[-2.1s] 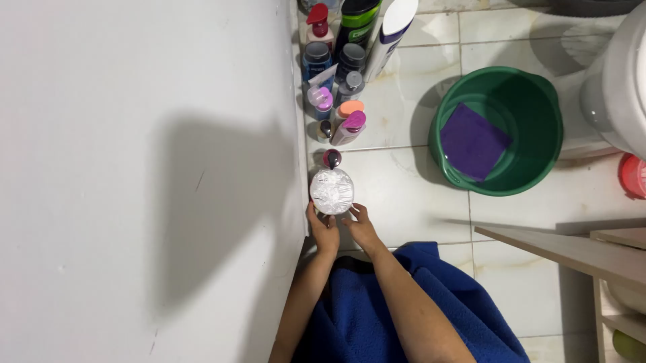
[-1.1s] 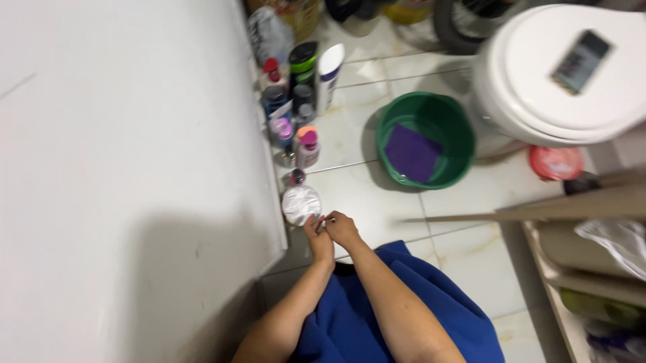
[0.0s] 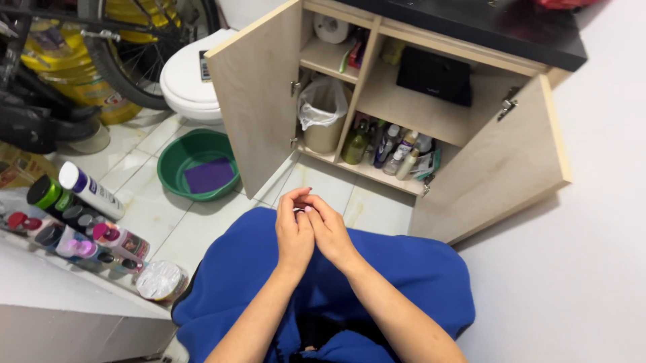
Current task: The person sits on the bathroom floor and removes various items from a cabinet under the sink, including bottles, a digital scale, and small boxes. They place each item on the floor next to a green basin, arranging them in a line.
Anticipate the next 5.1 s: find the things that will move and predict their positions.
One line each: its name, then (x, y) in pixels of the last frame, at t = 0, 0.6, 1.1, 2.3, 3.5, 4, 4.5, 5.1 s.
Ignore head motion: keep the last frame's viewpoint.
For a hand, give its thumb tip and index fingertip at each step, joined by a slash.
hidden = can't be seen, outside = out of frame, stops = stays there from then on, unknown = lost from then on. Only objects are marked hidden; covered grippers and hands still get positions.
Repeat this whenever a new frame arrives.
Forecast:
yellow shampoo bottle with pale green cap: (392, 51) (392, 51) hidden hidden (403, 89) (376, 132) (339, 163) (281, 174)
left hand: (300, 212)/(306, 192) (350, 182)/(361, 166) (389, 122)/(397, 113) (377, 133)/(386, 107) (384, 154)/(360, 129) (370, 179)/(348, 146) (331, 175)/(321, 157) (275, 183)/(270, 167)
right hand: (309, 207)/(297, 201) (357, 181)/(348, 170) (394, 124)/(387, 120) (404, 67)/(409, 59) (406, 100)/(411, 90) (384, 151)/(384, 143) (351, 180)/(352, 178) (300, 193)/(300, 169)

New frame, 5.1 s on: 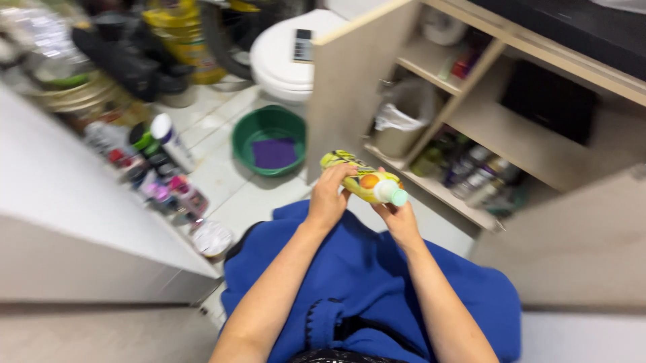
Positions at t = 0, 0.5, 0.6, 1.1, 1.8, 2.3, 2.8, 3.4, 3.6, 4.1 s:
yellow shampoo bottle with pale green cap: (361, 179) (282, 175) (270, 178) (237, 189) (221, 170) (201, 157) (200, 163) (197, 163) (191, 170) (191, 170)
left hand: (351, 187)/(353, 171) (269, 188)/(254, 174) (259, 192)/(241, 177) (233, 191)/(213, 191) (222, 168)/(205, 173) (206, 154)/(188, 163) (207, 159)/(195, 167) (208, 158)/(183, 167) (209, 158)/(182, 166) (248, 165)/(228, 166)
right hand: (372, 202)/(379, 177) (310, 205)/(303, 187) (297, 207)/(290, 193) (265, 203)/(258, 191) (249, 195)/(243, 185) (257, 191)/(253, 182) (265, 200)/(260, 186) (260, 197)/(256, 183) (254, 193)/(250, 180) (270, 182)/(267, 175)

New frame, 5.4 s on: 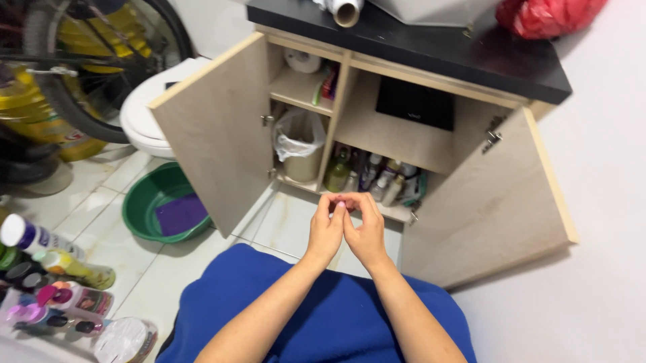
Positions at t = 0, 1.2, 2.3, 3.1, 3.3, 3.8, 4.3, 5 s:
black digital scale: (416, 103) (416, 103) (416, 103) (423, 115) (422, 115) (416, 116) (394, 152) (280, 211)
left hand: (341, 204)/(342, 199) (388, 182)/(392, 183) (400, 116)/(402, 116) (393, 114)/(399, 113) (402, 127)/(390, 121) (382, 149)/(382, 145) (348, 187)/(350, 181) (253, 258)/(261, 247)
right hand: (342, 208)/(343, 197) (393, 188)/(394, 174) (386, 184)/(392, 167) (390, 189)/(393, 177) (392, 187)/(396, 177) (406, 177)/(409, 170) (413, 173)/(419, 166) (337, 170)/(347, 143)

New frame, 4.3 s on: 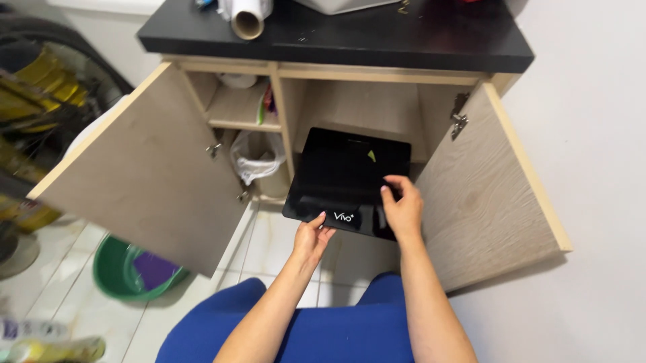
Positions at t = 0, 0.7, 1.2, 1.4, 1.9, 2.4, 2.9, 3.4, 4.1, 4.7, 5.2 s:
black digital scale: (349, 183) (199, 323) outside outside outside (162, 352) (188, 308) (200, 298) (160, 335) outside outside
left hand: (323, 213)/(324, 205) (222, 334)/(231, 316) outside outside outside outside (193, 361)/(206, 342) (199, 357)/(212, 341) outside/(212, 361) outside outside
right hand: (385, 188)/(390, 178) (299, 207)/(305, 173) (245, 248)/(244, 211) (221, 287)/(219, 258) (217, 261)/(219, 255) (257, 195)/(263, 195) (277, 153)/(275, 150) (278, 149)/(277, 142) (272, 202)/(271, 206) (281, 257)/(275, 257) (271, 272)/(265, 268)

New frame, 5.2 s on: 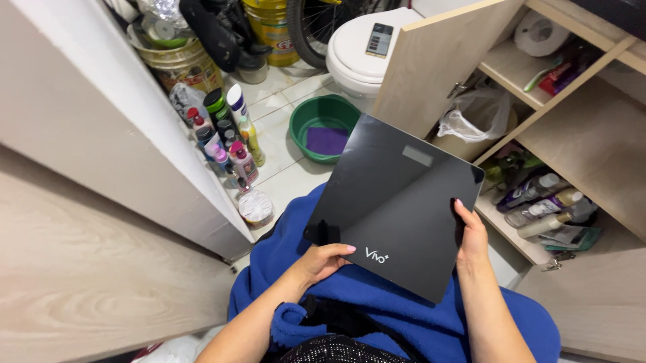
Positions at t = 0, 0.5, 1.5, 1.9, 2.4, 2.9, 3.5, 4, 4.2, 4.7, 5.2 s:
black digital scale: (396, 207) (425, 214) (330, 196) (402, 201) (433, 217) (436, 221) (453, 219) (463, 219) (465, 218) (465, 219) (472, 219)
left hand: (351, 247)/(362, 240) (363, 224)/(369, 204) (279, 227)/(282, 214) (342, 212)/(343, 203) (393, 200)/(387, 200) (396, 214)/(390, 210) (413, 219)/(408, 213) (429, 213)/(424, 208) (436, 211)/(430, 206) (428, 213)/(423, 210) (435, 207)/(437, 206)
right hand: (457, 202)/(451, 196) (488, 209)/(478, 204) (390, 198)/(383, 185) (455, 218)/(447, 212) (463, 246)/(455, 252) (455, 256)/(452, 255) (463, 258)/(464, 255) (476, 258)/(477, 253) (474, 260)/(473, 258) (470, 257)/(470, 255) (479, 250)/(481, 246)

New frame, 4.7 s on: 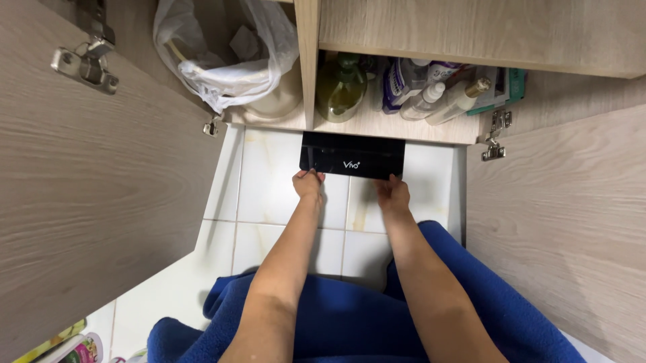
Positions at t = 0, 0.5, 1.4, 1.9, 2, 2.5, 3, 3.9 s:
left hand: (314, 170)/(307, 170) (314, 159)/(315, 150) (309, 162)/(296, 152) (317, 177)/(313, 162) (318, 182)/(314, 163) outside/(269, 327) outside/(286, 330) (306, 309)/(295, 276)
right hand: (393, 176)/(391, 170) (395, 158)/(394, 149) (382, 157)/(381, 151) (318, 176)/(319, 161) (317, 169)/(315, 155) (321, 319)/(308, 279) (323, 304)/(317, 278) (346, 71)/(368, 50)

